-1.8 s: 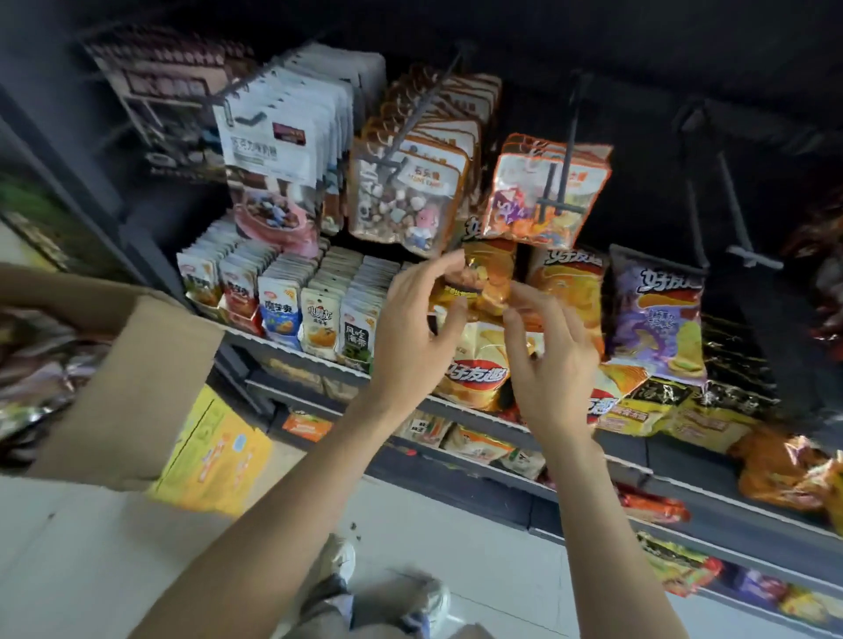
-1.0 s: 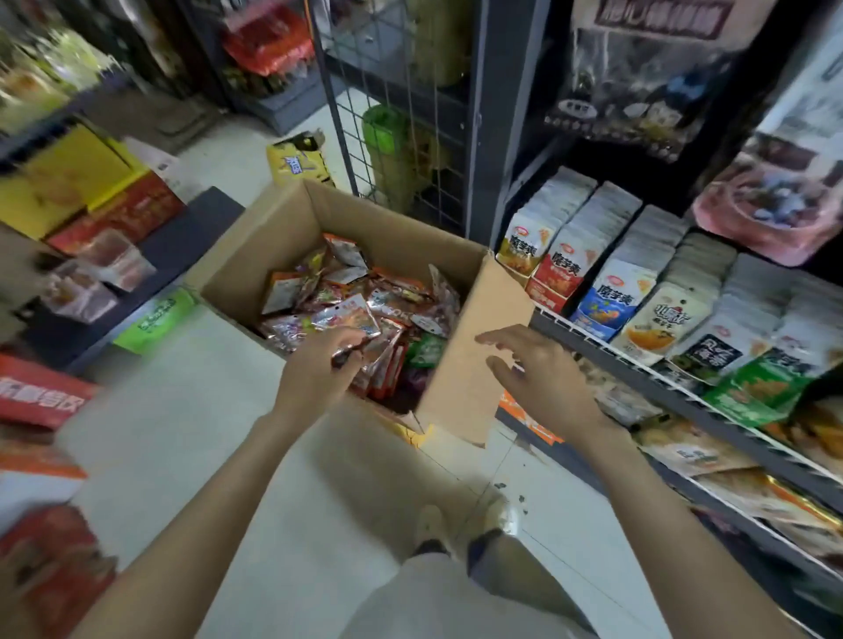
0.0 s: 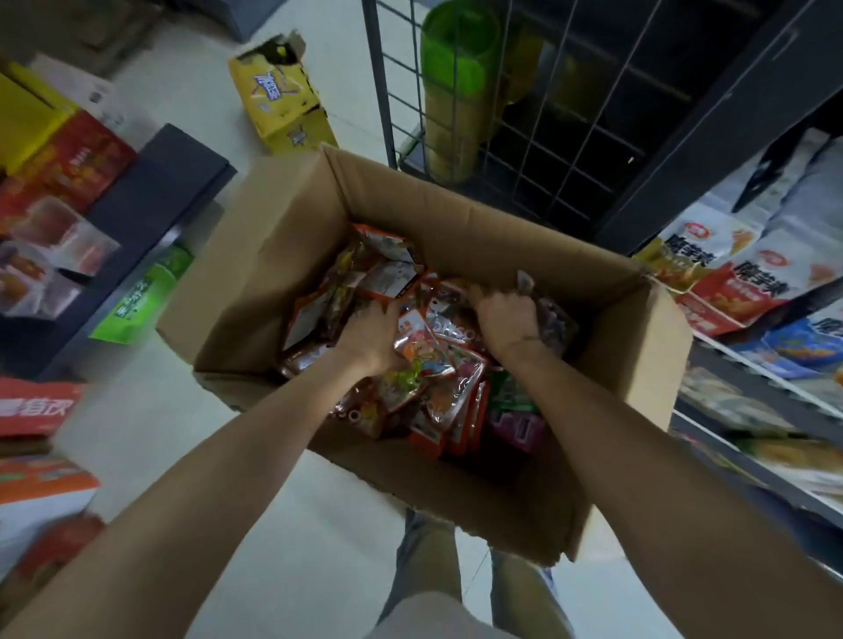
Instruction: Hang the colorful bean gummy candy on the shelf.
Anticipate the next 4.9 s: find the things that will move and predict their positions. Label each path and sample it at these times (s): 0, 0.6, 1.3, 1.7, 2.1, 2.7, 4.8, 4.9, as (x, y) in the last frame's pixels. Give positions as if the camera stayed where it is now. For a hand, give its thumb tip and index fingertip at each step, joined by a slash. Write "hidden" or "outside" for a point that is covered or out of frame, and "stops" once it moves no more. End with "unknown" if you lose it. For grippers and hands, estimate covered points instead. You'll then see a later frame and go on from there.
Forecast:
orange-edged Swiss candy packet: (414, 350) (411, 357) (440, 329) outside outside outside hidden hidden
orange-edged Swiss candy packet: hidden hidden (600, 347) outside outside hidden hidden hidden
orange-edged Swiss candy packet: hidden hidden (663, 230) outside outside outside hidden hidden
left hand: (413, 363)/(398, 299) (409, 359)/(398, 302) (430, 282)/(428, 258) (785, 440)/(792, 394) outside outside unknown
right hand: (488, 298)/(472, 285) (472, 308)/(457, 282) (670, 352)/(676, 335) outside outside unknown

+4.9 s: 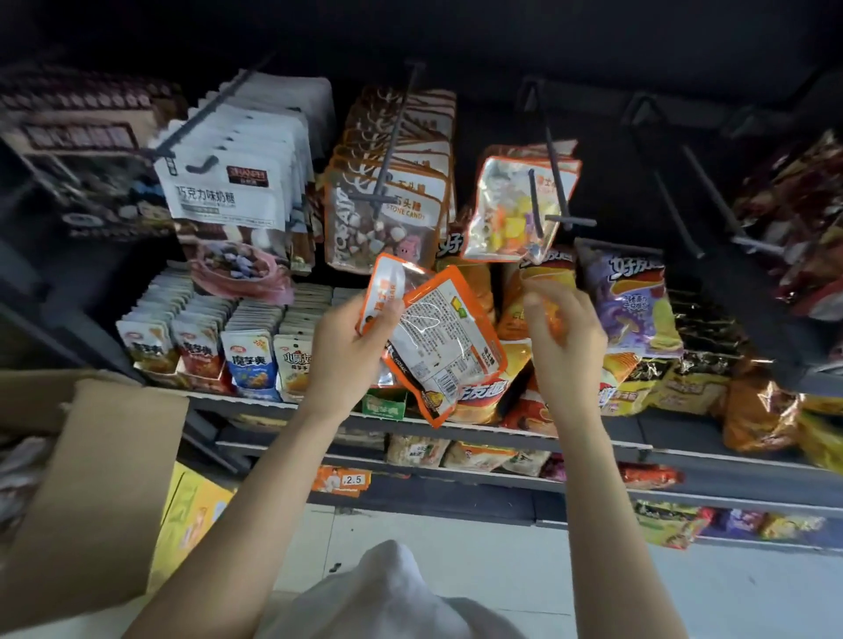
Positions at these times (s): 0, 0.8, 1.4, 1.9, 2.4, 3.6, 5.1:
orange-edged Swiss candy packet: (386, 292) (422, 345) (517, 298) (533, 254) (527, 247) (535, 230) hidden
orange-edged Swiss candy packet: (443, 344) (503, 343) (584, 365) (538, 309) (539, 303) (537, 327) (532, 196)
left hand: (403, 299)/(412, 311) (424, 323)/(407, 298) (532, 256)/(538, 245) (527, 221)/(530, 220) (517, 213)/(510, 209) (515, 293)/(536, 280) (509, 235)/(513, 164)
right hand: (531, 296)/(529, 279) (561, 357)/(576, 373) (596, 335)/(598, 334) (574, 269)/(569, 270) (576, 254)/(571, 255) (581, 319)/(583, 286) (555, 238)/(577, 203)

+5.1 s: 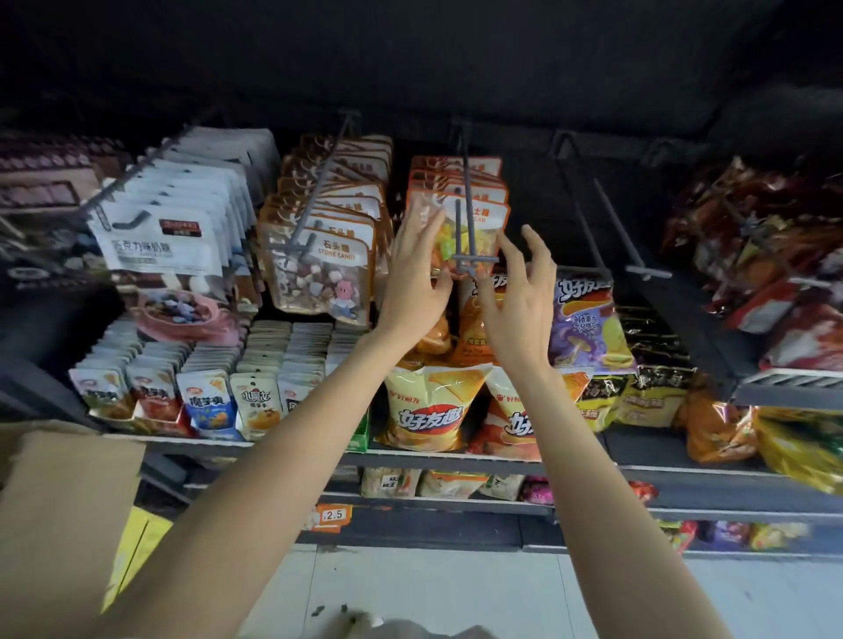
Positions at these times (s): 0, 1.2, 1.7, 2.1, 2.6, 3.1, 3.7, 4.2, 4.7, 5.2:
vitamin C gummy packet: hidden hidden hidden outside outside outside outside outside (50, 529) (285, 414)
colorful bean gummy packet: hidden hidden hidden hidden hidden hidden outside (5, 525) (232, 529) (423, 497)
colorful bean gummy packet: hidden hidden hidden hidden hidden hidden outside (77, 493) (310, 511) hidden
colorful bean gummy packet: hidden hidden hidden hidden hidden hidden outside (89, 486) (324, 509) hidden
left hand: (444, 268)/(440, 203) outside outside outside outside outside outside outside (163, 539)/(146, 494) (320, 384)/(320, 370)
right hand: (486, 269)/(504, 236) outside outside outside/(7, 555) outside outside outside (67, 511)/(60, 504) (291, 535)/(307, 521) (494, 480)/(481, 469)

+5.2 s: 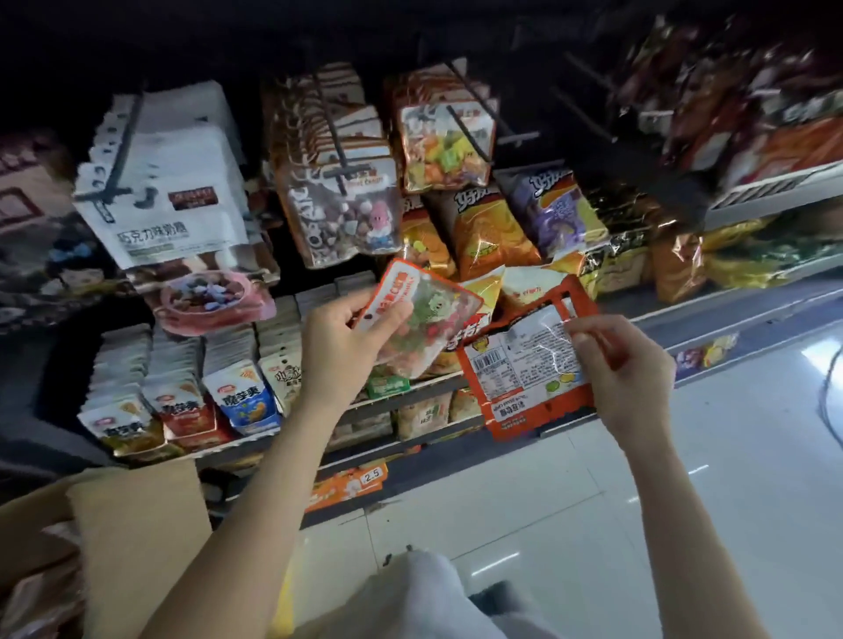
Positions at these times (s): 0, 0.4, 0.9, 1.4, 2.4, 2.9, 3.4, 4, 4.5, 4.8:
vitamin C gummy packet: (419, 316) (641, 251) (676, 204) (636, 157) (635, 136) stops
colorful bean gummy packet: (523, 369) (625, 311) (665, 255) (628, 236) (667, 233) (629, 228) (627, 224) (630, 149) (598, 134) (556, 117)
colorful bean gummy packet: hidden hidden hidden hidden hidden (645, 222) (620, 223) (613, 176) (572, 181) (603, 157)
colorful bean gummy packet: hidden hidden hidden hidden hidden (645, 226) (652, 218) (632, 210) (601, 200) (615, 193)
left hand: (411, 300)/(406, 287) (614, 265)/(620, 251) (637, 230)/(612, 229) (588, 137)/(582, 148) (668, 285)/(656, 226) (625, 237)/(610, 229) (619, 202)/(623, 196) (581, 156)/(589, 152) (562, 139)/(560, 157) (523, 110)/(517, 129)
right hand: (578, 331)/(569, 323) (646, 268)/(635, 241) (671, 210)/(659, 205) (636, 181)/(626, 179) (657, 208)/(652, 199) (704, 175)/(651, 199) (675, 191)/(663, 198) (653, 177)/(654, 153) (630, 161)/(621, 154) (649, 173)/(639, 163)

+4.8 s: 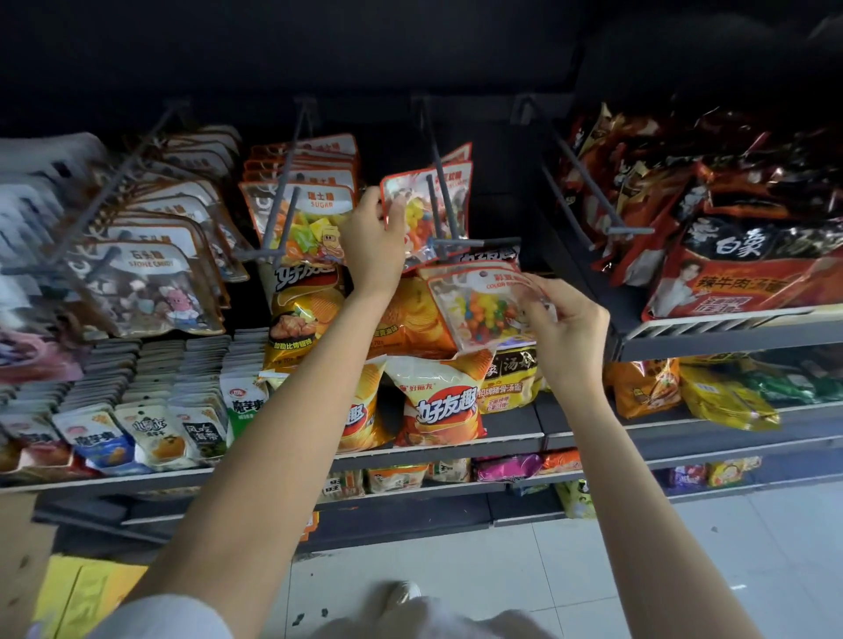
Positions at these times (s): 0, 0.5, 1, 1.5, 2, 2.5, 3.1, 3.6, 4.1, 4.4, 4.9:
colorful bean gummy packet: (454, 267) (415, 344) (441, 283) (433, 245) (428, 209) (428, 209) (428, 209) hidden hidden hidden hidden
colorful bean gummy packet: (482, 307) (480, 353) (469, 339) (467, 302) (499, 321) (444, 305) (427, 277) (431, 209) (426, 215) stops
left hand: (396, 197)/(394, 215) (412, 316)/(420, 319) (405, 253)/(411, 271) (405, 220)/(408, 240) (413, 264)/(372, 225) (427, 330)/(407, 271) (393, 274)/(378, 226) (428, 264)/(379, 192) (277, 460)/(288, 433) outside outside
right hand: (524, 291)/(514, 277) (512, 323)/(504, 321) (499, 302)/(495, 314) (495, 267)/(493, 279) (530, 292)/(528, 289) (479, 275)/(494, 256) (449, 286)/(468, 242) (430, 269)/(457, 200) (395, 434)/(390, 405) (308, 602)/(298, 588) outside

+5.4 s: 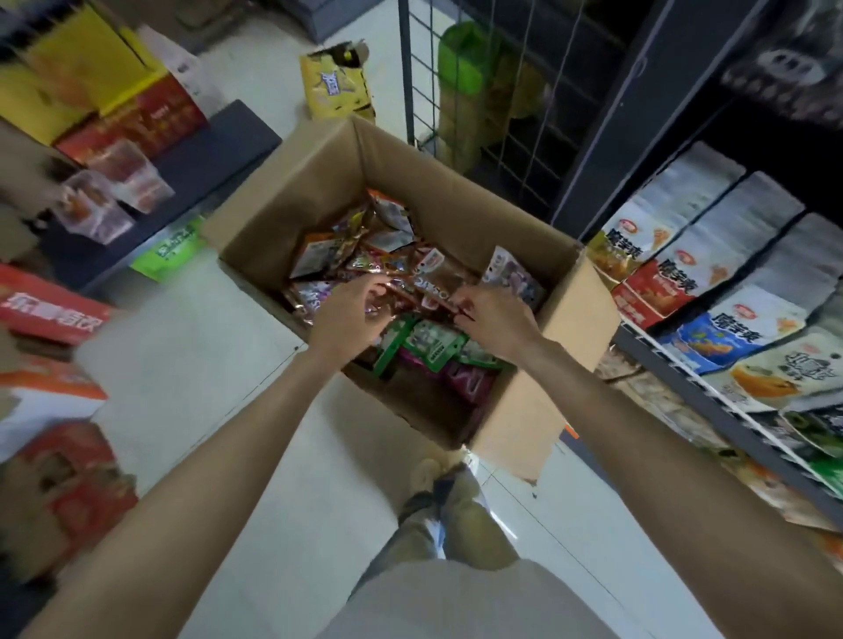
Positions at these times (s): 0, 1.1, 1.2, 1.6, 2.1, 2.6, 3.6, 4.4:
red-edged fruit gummy packet: hidden (420, 248) (429, 239) (603, 254) outside outside outside outside
orange-backed candy packet: hidden hidden hidden (602, 346) outside outside outside outside
bunch of orange candy packets: (390, 235) (391, 231) (390, 218) (438, 222) outside outside outside outside
left hand: (391, 306)/(387, 276) (390, 221)/(393, 221) (380, 203)/(383, 203) (404, 206)/(403, 211) outside outside outside outside
right hand: (458, 312)/(451, 296) (442, 241)/(438, 232) (459, 226)/(459, 216) (656, 288)/(658, 273) outside outside unknown

